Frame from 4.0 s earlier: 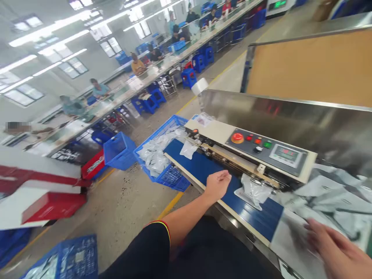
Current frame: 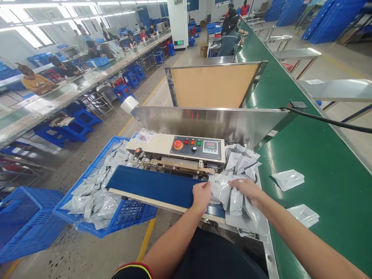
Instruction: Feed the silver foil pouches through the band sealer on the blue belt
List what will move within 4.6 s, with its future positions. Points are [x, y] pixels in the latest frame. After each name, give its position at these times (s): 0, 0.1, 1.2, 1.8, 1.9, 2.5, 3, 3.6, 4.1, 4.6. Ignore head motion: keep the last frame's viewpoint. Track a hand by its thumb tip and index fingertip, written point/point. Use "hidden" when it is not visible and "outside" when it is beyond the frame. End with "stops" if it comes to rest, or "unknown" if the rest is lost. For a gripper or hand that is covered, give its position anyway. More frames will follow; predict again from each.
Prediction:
silver foil pouch: [220, 188] [216, 188] [122, 169] [122, 169] [122, 169] hidden hidden hidden hidden hidden
silver foil pouch: [236, 201] [236, 201] [216, 188] [174, 183] [174, 183] [174, 183] [174, 183] hidden hidden hidden
silver foil pouch: [252, 211] [252, 211] [252, 211] [221, 193] [222, 194] [212, 185] [184, 178] [184, 178] [184, 178] hidden
silver foil pouch: [303, 215] [303, 215] [303, 215] [303, 215] [303, 215] [303, 215] [317, 269] [263, 207] [229, 203] [211, 186]
silver foil pouch: [288, 179] [288, 179] [288, 179] [288, 179] [288, 179] [288, 179] [288, 179] [273, 211] [243, 216] [239, 201]
left hand: [213, 178]/[211, 190] [208, 178]/[207, 188] [213, 178]/[209, 190] [216, 192]/[220, 197] [215, 187]/[219, 197] [205, 175]/[206, 182] [177, 184]/[178, 183] [235, 204]/[234, 195] [226, 192]/[227, 201] [207, 176]/[207, 179]
right hand: [227, 181]/[232, 185] [225, 179]/[229, 183] [226, 181]/[230, 191] [230, 179]/[227, 174] [228, 188]/[227, 188] [231, 179]/[232, 183] [322, 255]/[326, 259] [265, 202]/[272, 210] [234, 197]/[235, 201] unknown

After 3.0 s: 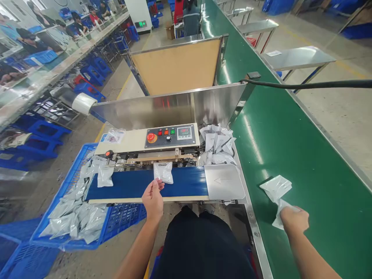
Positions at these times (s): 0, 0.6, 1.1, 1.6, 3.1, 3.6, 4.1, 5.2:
silver foil pouch: [283, 215] [222, 181] [185, 189] [179, 175] [107, 178] hidden hidden hidden
silver foil pouch: [276, 187] [243, 180] [219, 192] [217, 179] [217, 179] [217, 179] [217, 179] hidden
silver foil pouch: hidden hidden hidden hidden [206, 145] [206, 172] [195, 170] [131, 175]
left hand: [156, 180]/[159, 179] [211, 184]/[210, 176] [202, 175]/[206, 182] [185, 164]/[187, 167] [167, 176]/[167, 174] [203, 170]/[209, 179] [186, 165]/[189, 172] unknown
right hand: [287, 203]/[290, 204] [236, 174]/[244, 179] [209, 178]/[213, 180] unknown

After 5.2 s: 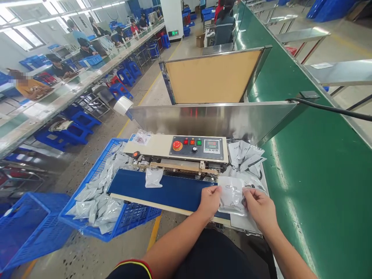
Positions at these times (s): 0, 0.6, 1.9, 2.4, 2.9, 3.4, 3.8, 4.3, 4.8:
silver foil pouch: [231, 195] [196, 186] [196, 186] hidden hidden hidden hidden hidden hidden
silver foil pouch: hidden [253, 169] [204, 185] [204, 185] [204, 185] [204, 185] hidden hidden hidden
silver foil pouch: hidden hidden hidden [265, 174] [230, 192] [215, 187] [187, 183] stops
silver foil pouch: hidden hidden hidden hidden hidden [254, 159] [256, 162] [235, 195] [216, 189]
right hand: [240, 188]/[240, 195] [253, 164]/[258, 166] unknown

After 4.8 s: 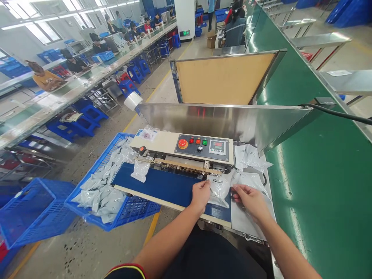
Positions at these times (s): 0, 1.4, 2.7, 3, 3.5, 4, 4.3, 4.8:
silver foil pouch: [219, 189] [142, 170] hidden hidden hidden hidden hidden hidden
silver foil pouch: hidden [232, 205] [165, 175] [165, 175] [165, 175] hidden hidden hidden
silver foil pouch: hidden hidden [241, 195] [230, 189] [198, 184] stops
silver foil pouch: hidden hidden [258, 158] [258, 158] [252, 157] [245, 197] [239, 197] [201, 185]
left hand: [213, 178]/[211, 189] [226, 186]/[225, 195] [235, 192]/[237, 203] [224, 179]/[222, 189] [188, 184]/[189, 184] [241, 194]/[244, 201] [230, 185]/[227, 196] [186, 178]/[188, 180]
right hand: [236, 183]/[236, 187] [242, 191]/[244, 190] [248, 195]/[247, 191] [238, 183]/[240, 190] [256, 154]/[260, 158] [252, 199]/[251, 200] [244, 188]/[247, 192] [237, 157]/[241, 159]

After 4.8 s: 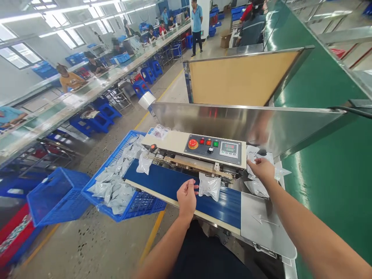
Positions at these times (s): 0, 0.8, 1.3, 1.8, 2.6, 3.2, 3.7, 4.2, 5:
silver foil pouch: [253, 163] [261, 208] [241, 194] [205, 184] [205, 184] [205, 184] hidden hidden hidden
silver foil pouch: hidden hidden hidden [252, 160] [251, 203] [209, 184] stops
silver foil pouch: hidden hidden hidden hidden [279, 168] [265, 162] [267, 162] [265, 193] [247, 204]
left hand: [194, 178]/[196, 180] [255, 200]/[254, 199] [234, 184]/[233, 188] [198, 185]/[199, 184] [239, 193]/[236, 208] [191, 189]/[191, 186] [205, 189]/[208, 189] [248, 194]/[247, 185] [239, 188]/[236, 196]
right hand: [248, 160]/[253, 162] [267, 203]/[264, 207] [248, 187]/[259, 191] [252, 152]/[256, 155] [261, 197]/[261, 205] [262, 165]/[261, 162] [265, 167]/[265, 168] [274, 196]/[269, 196] [254, 196]/[256, 202]

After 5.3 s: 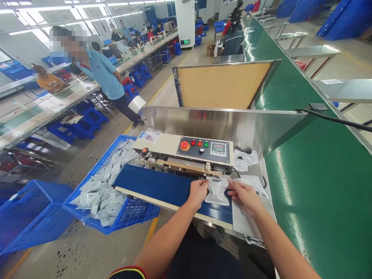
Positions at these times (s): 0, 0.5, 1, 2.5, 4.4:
silver foil pouch: [217, 190] [186, 183] [186, 183] hidden hidden
silver foil pouch: [241, 164] [237, 156] [237, 155] [195, 185] hidden
silver foil pouch: hidden hidden [253, 157] [245, 158] [182, 181]
left hand: [211, 179]/[211, 184] [176, 194]/[178, 194] [201, 197]/[205, 199] [182, 191]/[185, 189] [186, 195]/[190, 194]
right hand: [230, 178]/[231, 184] [235, 155]/[234, 157] [235, 153]/[234, 156] [250, 155]/[250, 156] unknown

